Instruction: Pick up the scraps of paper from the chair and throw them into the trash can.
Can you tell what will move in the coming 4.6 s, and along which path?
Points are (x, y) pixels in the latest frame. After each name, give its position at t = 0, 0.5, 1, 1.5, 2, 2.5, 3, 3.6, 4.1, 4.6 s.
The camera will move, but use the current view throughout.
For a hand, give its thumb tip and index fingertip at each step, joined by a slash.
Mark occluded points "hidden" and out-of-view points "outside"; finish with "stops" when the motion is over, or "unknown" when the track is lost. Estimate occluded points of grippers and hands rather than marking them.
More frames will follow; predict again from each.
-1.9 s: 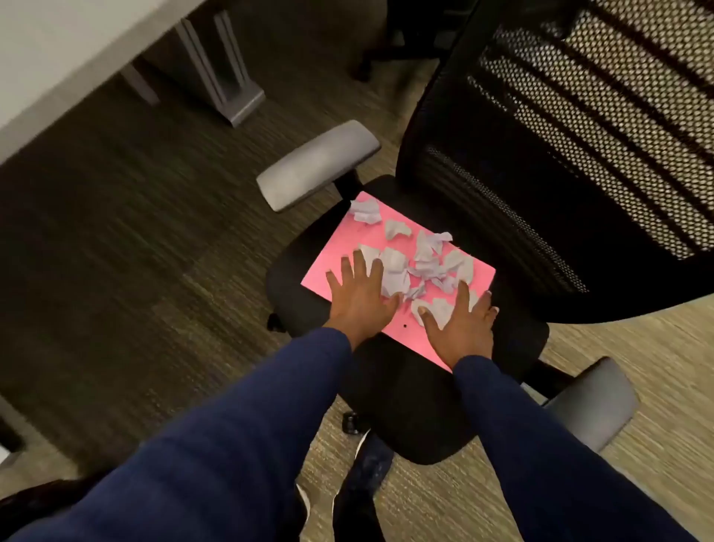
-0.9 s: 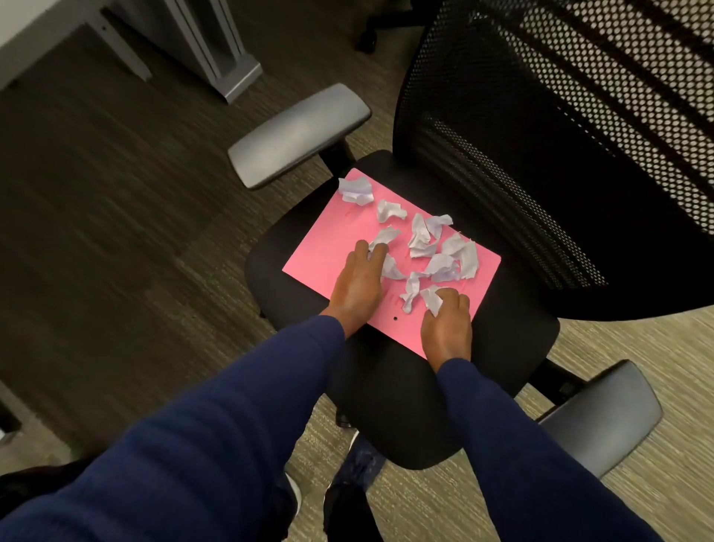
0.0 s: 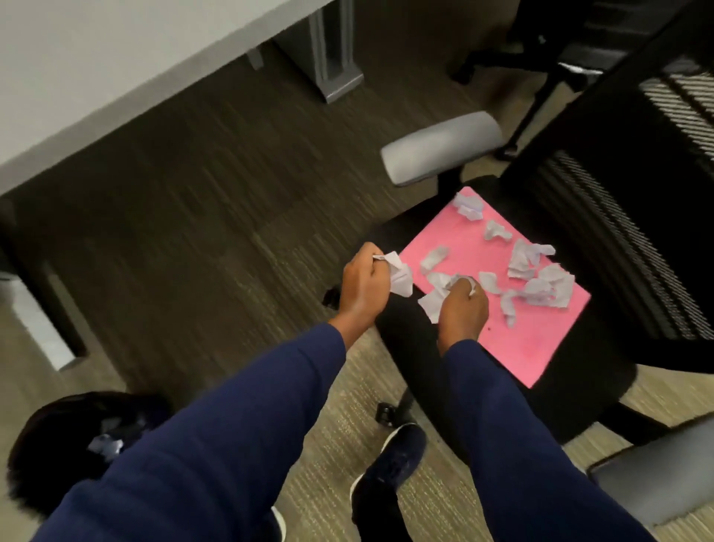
bunch of white paper scraps: (394, 273) (156, 334) (34, 451) (42, 469) hidden hidden hidden hidden hidden hidden
bunch of white paper scraps: (443, 295) (204, 330) (68, 428) (64, 450) hidden hidden hidden hidden hidden hidden
bunch of white paper scraps: (434, 258) (434, 258) (434, 258) (434, 258) (434, 258) (434, 258) (434, 258) (434, 258) (466, 281) (461, 296)
bunch of white paper scraps: (549, 287) (549, 287) (549, 287) (549, 287) (549, 287) (549, 287) (549, 287) (549, 287) (517, 294) (514, 305)
left hand: (378, 264)/(383, 269) (156, 317)/(145, 337) (28, 454)/(22, 452) (29, 463)/(35, 473) (80, 411)/(89, 410) (250, 315)/(249, 313) (448, 287)/(436, 271) (493, 286)/(464, 244) (488, 297)/(487, 284) (468, 292)/(472, 291)
right hand: (462, 284)/(445, 286) (211, 316)/(197, 321) (68, 412)/(66, 417) (50, 460)/(72, 436) (96, 414)/(107, 400) (259, 323)/(265, 309) (462, 301)/(476, 284) (508, 294)/(557, 268) (508, 304)/(521, 289) (522, 312)/(525, 300)

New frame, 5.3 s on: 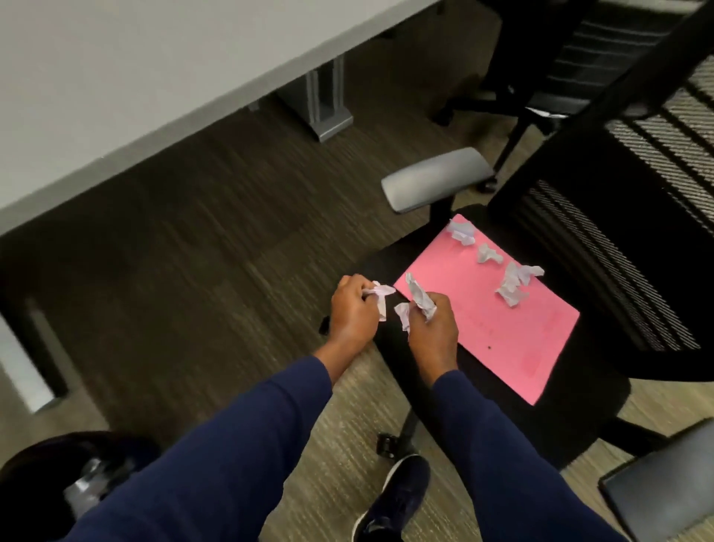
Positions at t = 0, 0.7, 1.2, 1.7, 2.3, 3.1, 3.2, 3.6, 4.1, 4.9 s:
bunch of white paper scraps: (379, 296) (91, 425) (25, 525) (33, 520) hidden hidden hidden hidden hidden hidden
bunch of white paper scraps: (415, 302) (101, 406) (73, 472) (35, 502) hidden hidden hidden hidden hidden hidden
bunch of white paper scraps: (462, 231) (462, 231) (462, 231) (462, 231) (462, 231) (462, 231) (462, 231) (462, 231) (474, 252) (419, 293)
bunch of white paper scraps: (517, 282) (517, 282) (517, 282) (517, 282) (517, 282) (517, 282) (517, 282) (517, 282) (498, 287) (463, 311)
left hand: (369, 294)/(375, 294) (48, 433)/(58, 419) outside outside (94, 423)/(94, 427) (381, 292)/(374, 279) (418, 283)/(411, 268) (483, 263)/(469, 222) (490, 266)/(486, 245) (420, 298)/(416, 297)
right hand: (413, 305)/(418, 298) (89, 418)/(97, 408) (59, 489)/(62, 470) (8, 510)/(37, 489) (109, 414)/(117, 400) (406, 297)/(414, 280) (443, 290)/(456, 274) (495, 290)/(525, 256) (489, 293)/(501, 267) (461, 312)/(461, 310)

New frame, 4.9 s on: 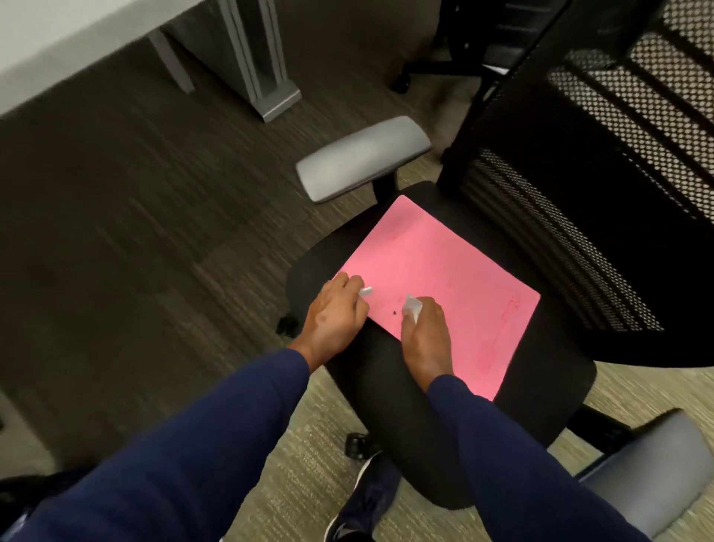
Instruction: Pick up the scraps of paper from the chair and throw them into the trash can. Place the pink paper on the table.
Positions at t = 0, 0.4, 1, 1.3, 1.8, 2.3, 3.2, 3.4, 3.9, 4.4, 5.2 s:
pink paper folder: (441, 296) (441, 296) (441, 296) (441, 296) (441, 296) (441, 296) (441, 296) (441, 296) (429, 291) (448, 293) (270, 247)
bunch of white paper scraps: (364, 292) (208, 346) outside outside outside hidden hidden hidden hidden hidden hidden
bunch of white paper scraps: (413, 308) (254, 337) outside outside outside hidden hidden hidden hidden hidden hidden
left hand: (359, 300)/(357, 298) (181, 357)/(198, 351) outside outside outside outside (329, 304)/(319, 295) (363, 302)/(341, 289) (390, 304)/(379, 300) (415, 281)/(421, 261) outside/(4, 173)
right hand: (409, 311)/(410, 307) (237, 342)/(246, 343) outside outside outside outside (351, 293)/(370, 274) (423, 305)/(448, 284) (450, 335)/(479, 313) (489, 276)/(524, 259) (308, 219)/(319, 217)

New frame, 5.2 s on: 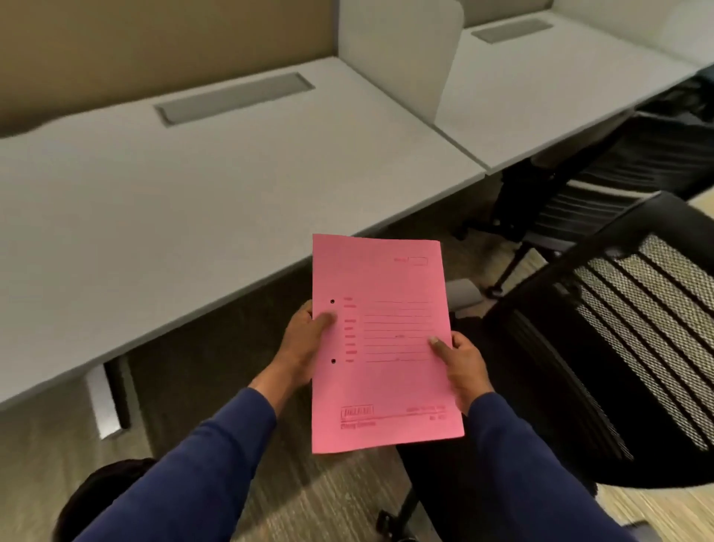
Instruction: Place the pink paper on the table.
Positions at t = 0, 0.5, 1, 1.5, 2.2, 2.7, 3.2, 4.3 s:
pink paper folder: (382, 341) (214, 304) (125, 268) (112, 215) (101, 167) (96, 163) (91, 156) (81, 146)
left hand: (335, 313)/(336, 307) (94, 318)/(97, 316) outside (13, 211)/(10, 224) (30, 160)/(22, 171) (44, 162)/(18, 160) (58, 161)/(29, 153) (64, 186)/(28, 180)
right hand: (428, 340)/(429, 339) (231, 296)/(237, 294) (138, 235)/(149, 237) (135, 176)/(145, 182) (119, 129)/(132, 136) (113, 134)/(135, 123) (104, 151)/(123, 133) (105, 169)/(129, 145)

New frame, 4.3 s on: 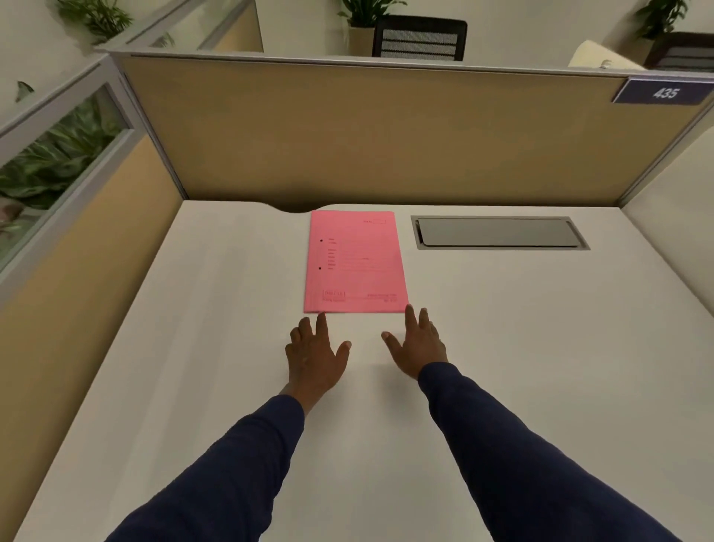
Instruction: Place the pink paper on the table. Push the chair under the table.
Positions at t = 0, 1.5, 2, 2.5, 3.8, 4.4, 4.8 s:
left hand: (346, 340)/(318, 314) outside outside unknown
right hand: (386, 333)/(411, 305) outside outside unknown

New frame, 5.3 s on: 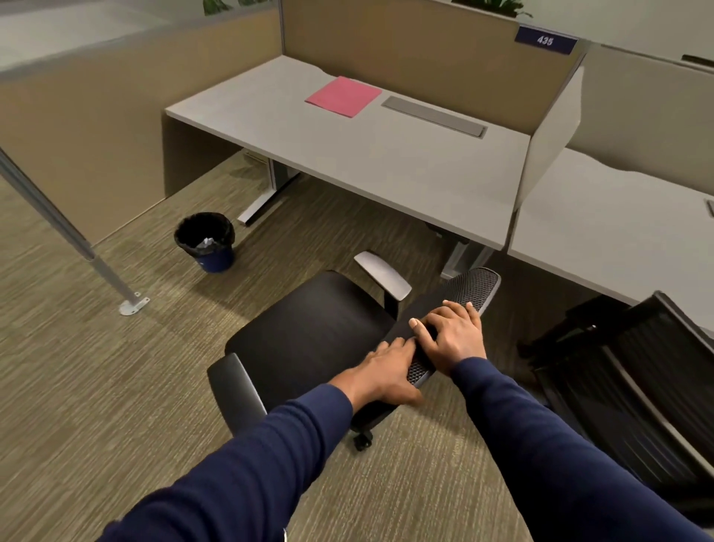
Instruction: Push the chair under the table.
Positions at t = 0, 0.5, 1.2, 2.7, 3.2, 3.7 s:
black mesh office chair: (351, 352) (327, 322) (316, 278) (326, 201) (316, 179) (314, 170)
left hand: (420, 399)/(415, 351) (328, 341)/(356, 302) (278, 247)/(279, 229) (308, 166)/(309, 157) (311, 144)/(310, 151) (325, 134)/(326, 131)
right hand: (415, 322)/(422, 328) (358, 288)/(376, 306) (300, 245)/(332, 236) (315, 154)/(343, 164) (324, 143)/(348, 161) (331, 124)/(356, 137)

